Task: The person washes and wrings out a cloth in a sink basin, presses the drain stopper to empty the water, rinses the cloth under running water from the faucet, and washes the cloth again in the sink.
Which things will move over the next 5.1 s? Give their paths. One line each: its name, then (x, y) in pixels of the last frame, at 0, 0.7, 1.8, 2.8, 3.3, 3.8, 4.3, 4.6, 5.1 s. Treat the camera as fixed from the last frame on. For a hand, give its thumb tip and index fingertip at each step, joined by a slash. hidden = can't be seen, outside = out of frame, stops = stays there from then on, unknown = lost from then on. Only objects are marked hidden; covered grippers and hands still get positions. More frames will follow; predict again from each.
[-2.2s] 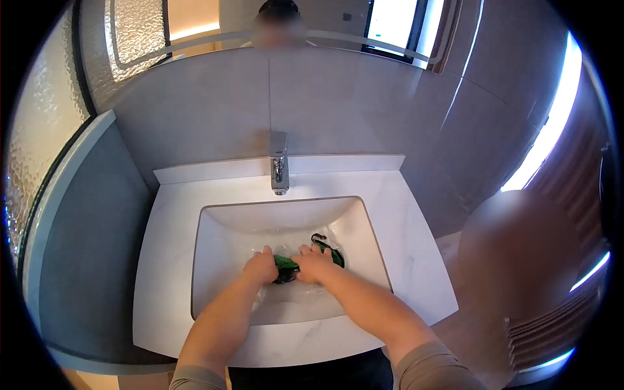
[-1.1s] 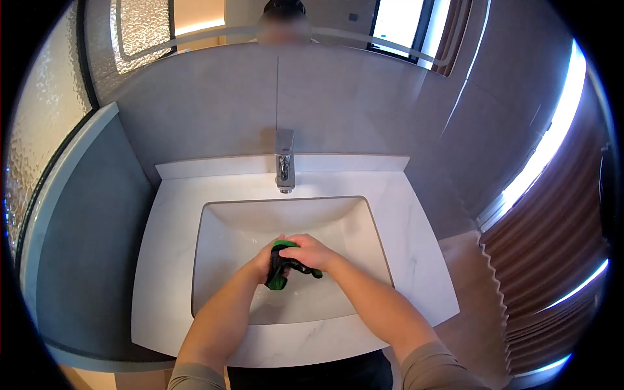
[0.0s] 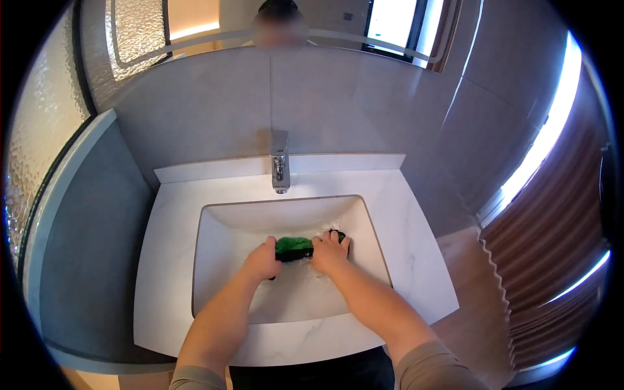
green and dark gray cloth: (294, 249) (275, 262) (279, 259) (279, 256) (288, 258) (279, 263) (275, 255) (282, 255) (285, 256)
left hand: (276, 264)/(275, 248) (271, 231)/(283, 245) (275, 232)/(282, 243) (276, 234)/(288, 239) (272, 268)/(273, 255) (279, 237)/(289, 250) (266, 232)/(280, 245) (278, 232)/(286, 248) (274, 257)/(269, 242)
right hand: (315, 261)/(317, 241) (277, 258)/(281, 257) (281, 253)/(283, 249) (281, 253)/(279, 244) (307, 265)/(300, 250) (279, 257)/(279, 250) (278, 257)/(281, 257) (293, 247)/(297, 248) (301, 266)/(301, 248)

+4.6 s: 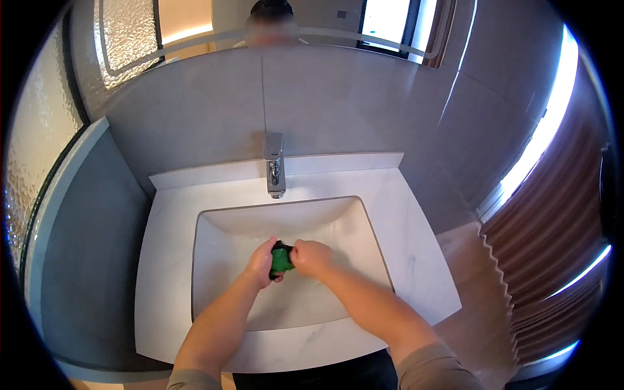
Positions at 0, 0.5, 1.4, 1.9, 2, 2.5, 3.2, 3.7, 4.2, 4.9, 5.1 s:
green and dark gray cloth: (281, 259) (284, 260) (292, 263) (291, 265) (290, 263) (300, 245) (285, 257) (298, 254) (308, 266) (299, 264) (296, 263)
left hand: (275, 236)/(285, 252) (273, 262)/(267, 246) (286, 263)/(270, 259) (283, 277)/(279, 260) (286, 272)/(281, 256) (316, 272)/(309, 242) (283, 262)/(280, 245) (305, 282)/(289, 249) (300, 276)/(302, 255) (306, 270)/(304, 264) (304, 270)/(304, 268)
right hand: (291, 251)/(296, 252) (300, 269)/(300, 252) (312, 254)/(314, 243) (299, 279)/(296, 261) (300, 272)/(298, 260) (301, 238)/(300, 222) (280, 270)/(274, 245) (293, 261)/(290, 243) (305, 243)/(289, 258) (311, 288)/(302, 276) (310, 277)/(304, 264)

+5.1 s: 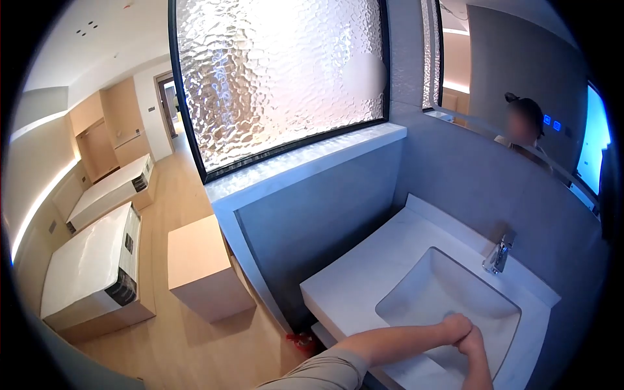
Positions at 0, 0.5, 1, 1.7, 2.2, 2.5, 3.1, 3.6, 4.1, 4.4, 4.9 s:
green and dark gray cloth: (463, 324) (459, 321) (461, 339) (458, 325) (466, 321) (466, 328) (468, 312) (470, 309) (492, 310) (502, 309) (493, 296)
left hand: (459, 334)/(459, 333) (448, 337)/(452, 332) (461, 333)/(470, 328) (451, 337)/(459, 320) (460, 320)/(467, 312) (463, 329)/(471, 322) (464, 318)/(469, 308) (475, 302)/(475, 297) (458, 331)/(461, 314) (471, 330)/(470, 325) (464, 288)/(463, 285)
right hand: (454, 343)/(458, 331) (452, 336)/(465, 316) (457, 328)/(458, 327) (459, 331)/(468, 323) (467, 320)/(472, 311) (455, 336)/(457, 332) (462, 322)/(477, 314) (480, 311)/(474, 318) (513, 309)/(510, 302) stops

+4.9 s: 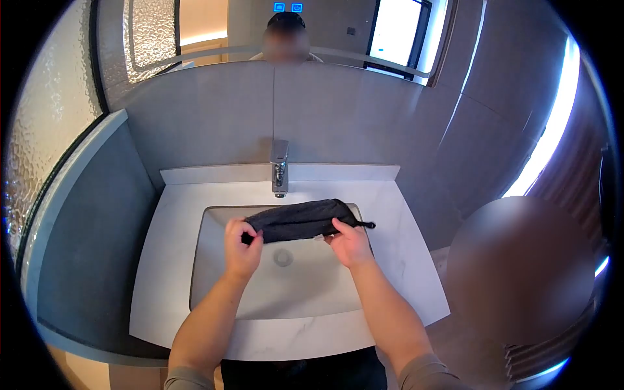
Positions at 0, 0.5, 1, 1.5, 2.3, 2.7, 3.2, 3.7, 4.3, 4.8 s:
green and dark gray cloth: (297, 221) (230, 232) (221, 238) (228, 240) (277, 255) (294, 229) (320, 217) (312, 229) (323, 227) (314, 230)
left hand: (257, 234)/(251, 234) (197, 221)/(210, 216) (190, 225)/(204, 219) (197, 224)/(212, 221) (270, 240)/(272, 229) (288, 256)/(282, 228) (285, 267)/(288, 267) (271, 232)/(261, 231) (266, 244)/(269, 242) (268, 240)/(268, 247)
right hand: (336, 221)/(327, 213) (296, 258)/(291, 247) (296, 266)/(281, 263) (289, 264)/(282, 261) (279, 253)/(279, 241) (309, 220)/(301, 211) (342, 206)/(329, 197) (340, 218)/(326, 207) (350, 217)/(337, 206) (332, 222)/(323, 215)

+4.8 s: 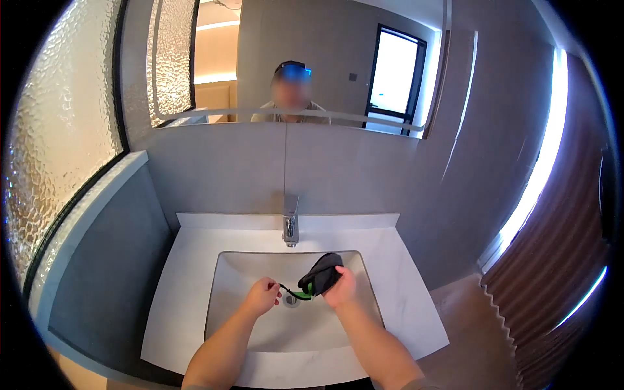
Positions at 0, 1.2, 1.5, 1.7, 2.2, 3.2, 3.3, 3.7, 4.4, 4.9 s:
green and dark gray cloth: (321, 275) (301, 281) (302, 279) (295, 281) (286, 275) (292, 279) (293, 277) (304, 276) (289, 267) (254, 277)
left hand: (279, 283)/(279, 290) (281, 276)/(291, 287) (292, 286)/(293, 287) (284, 279)/(287, 270) (262, 265)/(267, 260) (259, 268)/(255, 263) (260, 269)/(257, 260) (262, 276)/(276, 262) (269, 274)/(260, 254) (241, 264)/(235, 255)
right hand: (337, 268)/(329, 261) (311, 280)/(306, 267) (318, 270)/(309, 262) (319, 266)/(312, 262) (307, 274)/(308, 269) (324, 265)/(332, 262) (325, 265)/(336, 256) (335, 262)/(348, 249) (327, 266)/(329, 259) (302, 276)/(299, 270)

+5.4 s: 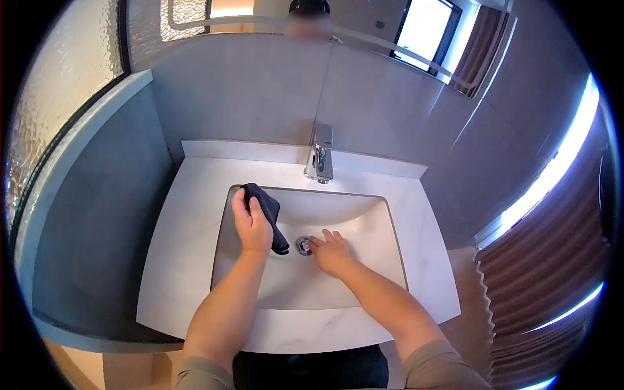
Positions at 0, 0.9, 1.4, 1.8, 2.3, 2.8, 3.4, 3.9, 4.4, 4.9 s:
green and dark gray cloth: (269, 216) (272, 219) (275, 218) (274, 218) (275, 217) (273, 218) (272, 219) (278, 221) (286, 224) (308, 233)
left hand: (253, 199)/(246, 188) (259, 198)/(253, 188) (261, 199)/(256, 188) (261, 200)/(256, 190) (266, 200)/(259, 189) (262, 199)/(257, 189) (260, 199)/(255, 189) (269, 199)/(265, 191) (282, 204)/(281, 196) (303, 216)/(307, 214)
right hand: (321, 254)/(313, 243) (327, 255)/(315, 242) (315, 252)/(312, 242) (311, 254)/(305, 241) (314, 262)/(305, 245) (322, 258)/(311, 243) (324, 260)/(311, 244) (316, 212)/(312, 208) (320, 157)/(325, 151) (331, 228)/(332, 215)

